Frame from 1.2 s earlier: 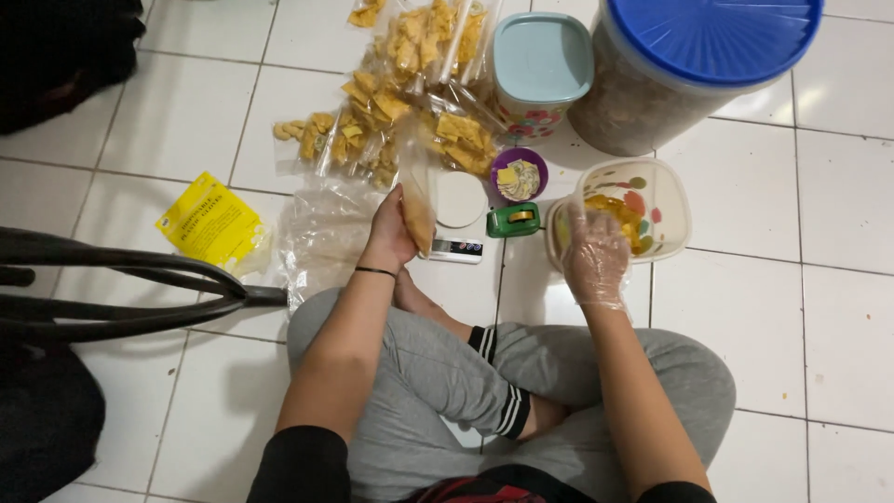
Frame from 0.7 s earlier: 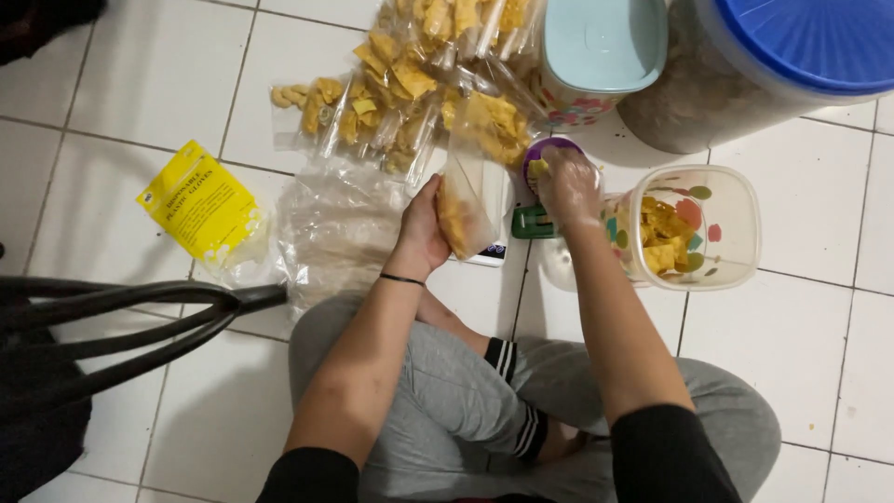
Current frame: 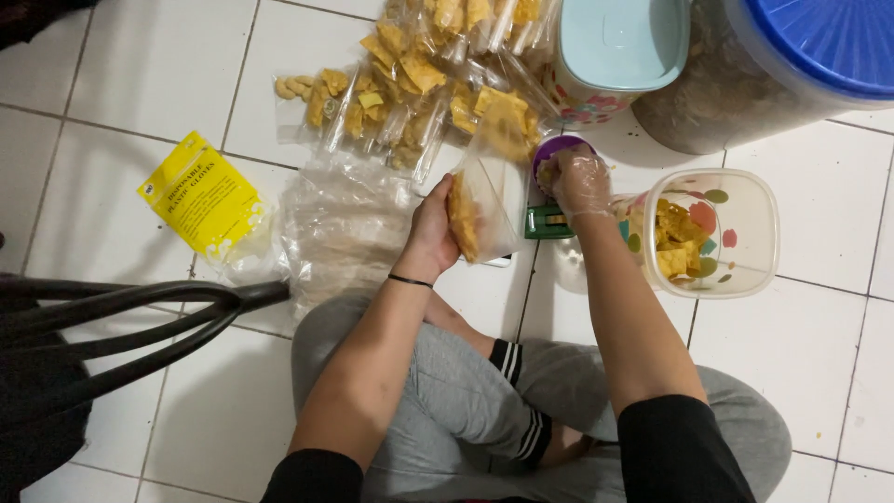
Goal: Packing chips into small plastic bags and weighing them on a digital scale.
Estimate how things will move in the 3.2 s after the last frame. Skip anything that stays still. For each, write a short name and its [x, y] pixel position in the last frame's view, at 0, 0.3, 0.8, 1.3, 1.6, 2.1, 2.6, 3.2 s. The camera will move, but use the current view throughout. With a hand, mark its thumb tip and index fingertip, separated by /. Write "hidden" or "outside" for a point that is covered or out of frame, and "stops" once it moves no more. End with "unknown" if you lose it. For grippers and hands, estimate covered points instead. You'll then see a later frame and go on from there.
clear plastic bag of yellow chips: [478, 205] [480, 205] [490, 217] [498, 237] [501, 235] [501, 225] [502, 229] [498, 237]
small yellow sachet: [568, 165] [577, 162] [583, 210] hidden hidden hidden hidden [501, 237]
left hand: [445, 177]/[463, 183] [446, 175]/[463, 181] [456, 183]/[470, 196] [482, 193]/[491, 209] [490, 193]/[496, 211] [486, 182]/[487, 200] [493, 189]/[493, 209] [483, 189]/[486, 218]
right hand: [557, 173]/[551, 170] [567, 186]/[569, 183] [593, 216]/[585, 217] [531, 226]/[542, 231] [523, 239]/[522, 194] [550, 242]/[525, 229] [506, 229]/[513, 214] [509, 243]/[516, 245]

